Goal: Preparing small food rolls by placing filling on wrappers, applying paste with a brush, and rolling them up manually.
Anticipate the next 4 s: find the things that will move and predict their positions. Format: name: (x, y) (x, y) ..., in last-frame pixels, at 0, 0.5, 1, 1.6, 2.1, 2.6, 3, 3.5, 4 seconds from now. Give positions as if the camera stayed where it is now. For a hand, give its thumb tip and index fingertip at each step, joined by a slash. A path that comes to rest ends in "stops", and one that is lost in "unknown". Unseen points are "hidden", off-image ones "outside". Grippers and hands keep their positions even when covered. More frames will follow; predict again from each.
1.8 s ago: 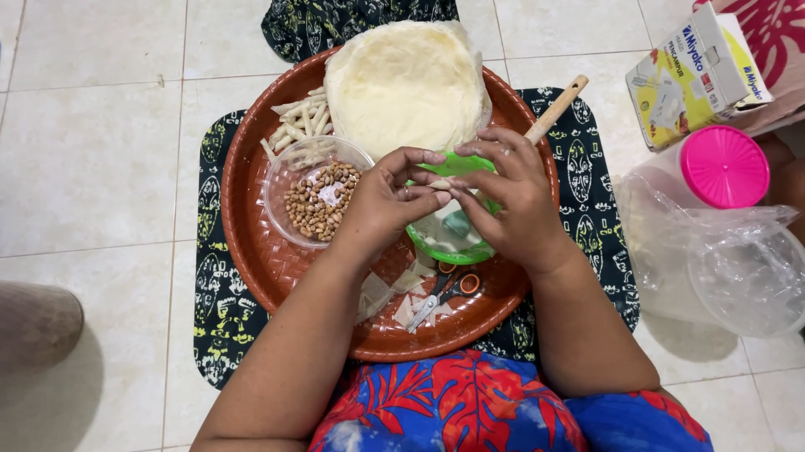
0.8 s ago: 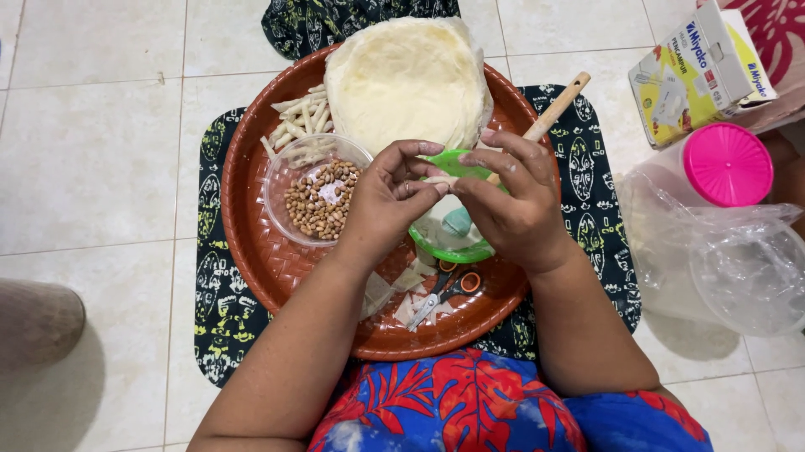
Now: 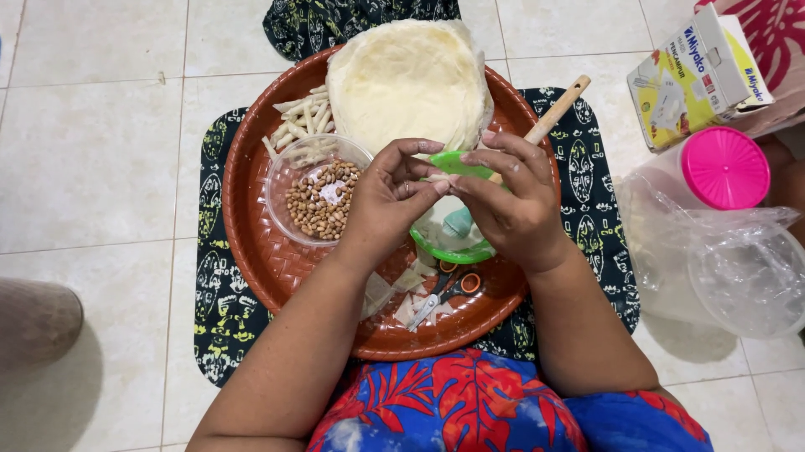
right hand: (451, 181)/(454, 180) (452, 179)/(455, 180) (453, 180)/(463, 182) (451, 180)/(453, 177) (451, 181)/(452, 185) (446, 190)/(445, 192) (453, 185)/(450, 198) (452, 182)/(461, 184) (445, 204)/(452, 170)

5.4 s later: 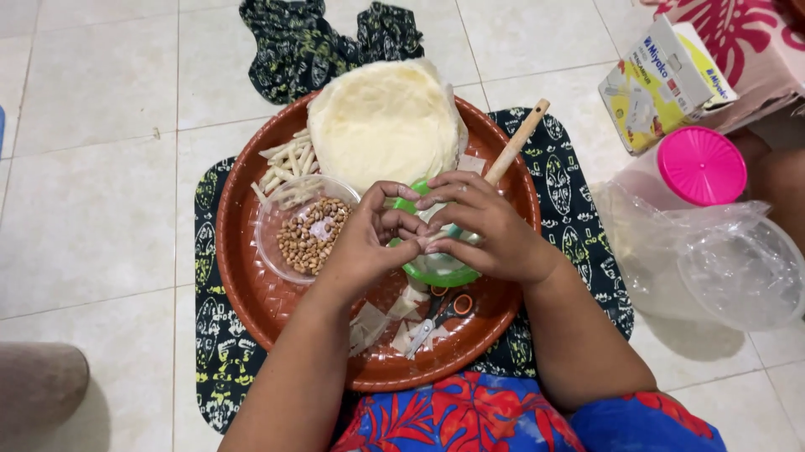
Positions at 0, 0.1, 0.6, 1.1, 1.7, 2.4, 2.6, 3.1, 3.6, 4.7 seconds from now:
thin rolled pastry wrapper: (430, 235) (430, 235) (439, 236) (441, 229) (437, 233) (438, 218) (437, 212) (435, 211) (433, 215) (421, 210)
left hand: (421, 245)/(414, 197) (426, 246)/(417, 195) (426, 241)/(420, 192) (431, 238)/(422, 185) (428, 243)/(420, 184) (418, 238)/(411, 179) (410, 227)/(406, 174) (423, 227)/(408, 181) (425, 226)/(406, 179) (415, 216)/(380, 161)
right hand: (425, 243)/(431, 232) (426, 246)/(432, 233) (429, 247)/(436, 232) (434, 241)/(438, 226) (433, 240)/(439, 226) (436, 221)/(441, 209) (433, 216)/(442, 201) (428, 220)/(431, 202) (429, 226)/(435, 207) (443, 213)/(435, 189)

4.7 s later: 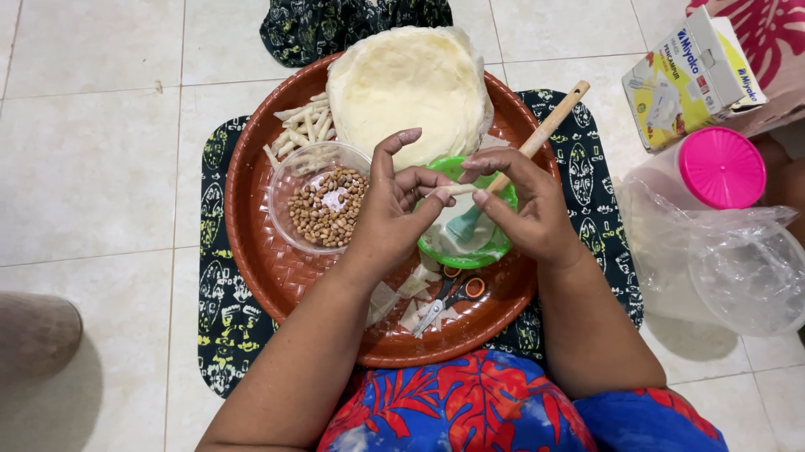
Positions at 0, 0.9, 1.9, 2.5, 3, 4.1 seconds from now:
left hand: (443, 196)/(412, 135) (446, 204)/(421, 138) (445, 204)/(422, 141) (453, 209)/(442, 153) (435, 179)/(438, 152) (369, 298)/(366, 272)
right hand: (473, 194)/(468, 168) (460, 195)/(460, 173) (457, 194)/(457, 169) (465, 187)/(475, 176) (505, 152)/(495, 135) (503, 151)/(484, 138)

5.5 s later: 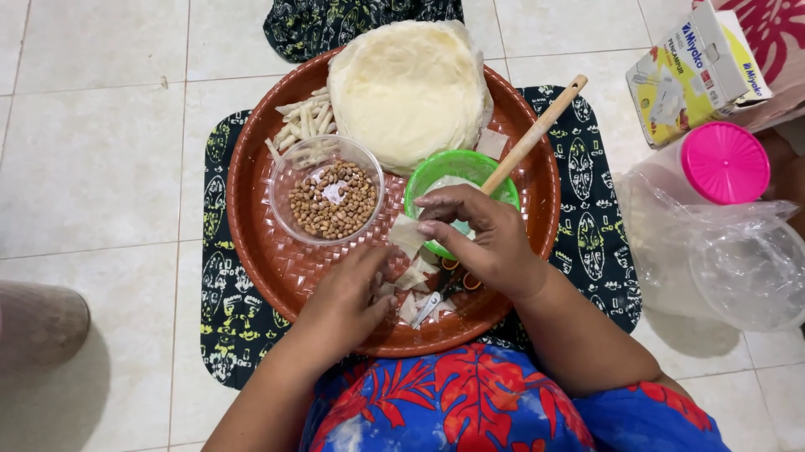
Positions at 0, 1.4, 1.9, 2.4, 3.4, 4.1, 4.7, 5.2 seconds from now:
small square pastry wrapper: (407, 235) (288, 213) (300, 211) (369, 168) (435, 165) (435, 167) (444, 188) (432, 177)
left hand: (392, 306)/(399, 253) (288, 222)/(281, 202) (298, 222)/(293, 201) (363, 170)/(362, 153) (422, 181)/(424, 149) (423, 181)/(423, 145) (446, 211)/(446, 163) (430, 192)/(425, 152)
right hand: (426, 225)/(422, 203) (354, 182)/(346, 185) (343, 189)/(340, 192) (400, 138)/(399, 130) (444, 170)/(448, 177) (444, 179)/(445, 182) (447, 203)/(451, 196) (440, 181)/(443, 184)

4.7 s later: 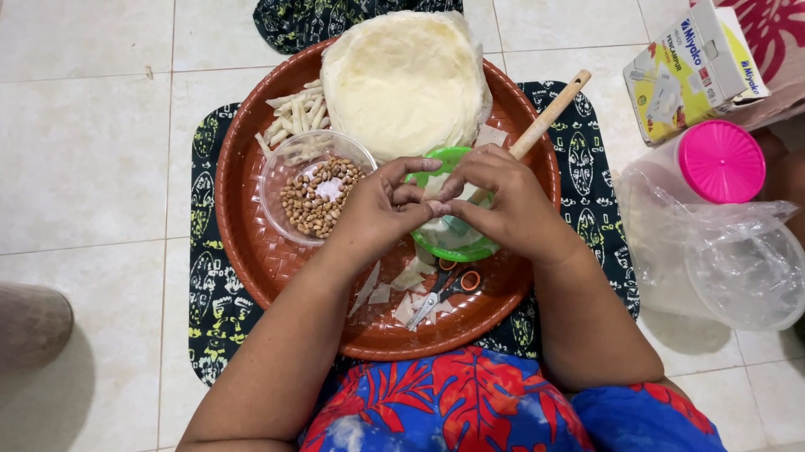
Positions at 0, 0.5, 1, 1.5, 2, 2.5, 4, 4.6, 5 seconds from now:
small square pastry wrapper: (436, 191) (425, 180) (425, 176) (428, 179) (426, 180) (424, 183) (427, 189) (436, 198) (441, 199)
left hand: (438, 214)/(439, 165) (422, 193)/(417, 152) (419, 191)/(409, 145) (420, 194)/(419, 145) (414, 187)/(420, 137) (423, 200)/(421, 138) (416, 198)/(423, 141) (416, 208)/(434, 147) (421, 215)/(444, 147)
right hand: (439, 205)/(444, 198) (432, 183)/(435, 186) (426, 185)/(433, 192) (430, 185)/(437, 191) (431, 183)/(437, 183) (430, 185)/(434, 185) (427, 191)/(434, 194) (433, 202)/(438, 177) (436, 208)/(441, 197)

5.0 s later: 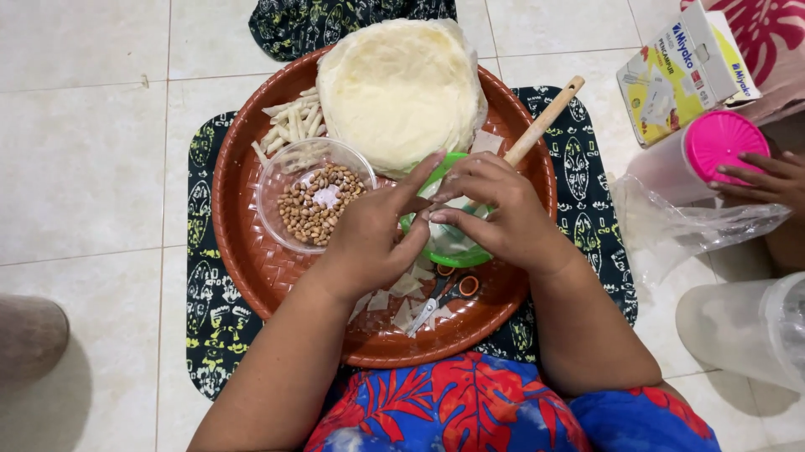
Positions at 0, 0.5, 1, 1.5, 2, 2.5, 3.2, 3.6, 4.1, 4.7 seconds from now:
small square pastry wrapper: (436, 205) (447, 185) (468, 160) (454, 162) (426, 155) (427, 163) (434, 187) stops
teal silicone brush with wooden handle: (514, 153) (514, 153) (514, 153) (514, 153) (514, 153) (515, 147) (606, 161) (609, 162) (627, 165) (605, 168)
left hand: (416, 221)/(438, 154) (459, 203)/(449, 177) (481, 173)/(472, 168) (455, 172)/(444, 168) (427, 162)/(428, 156) (425, 173)/(422, 164) (427, 192)/(422, 185) (433, 198)/(427, 194) (425, 193)/(422, 186) (429, 198)/(423, 193)
right hand: (431, 214)/(437, 202) (450, 190)/(458, 182) (471, 164)/(476, 163) (462, 172)/(464, 162) (575, 112)/(625, 69) (516, 127)/(517, 124) (636, 143)/(641, 137) (638, 145)/(644, 142) (660, 150)/(664, 143) (626, 156)/(633, 149)

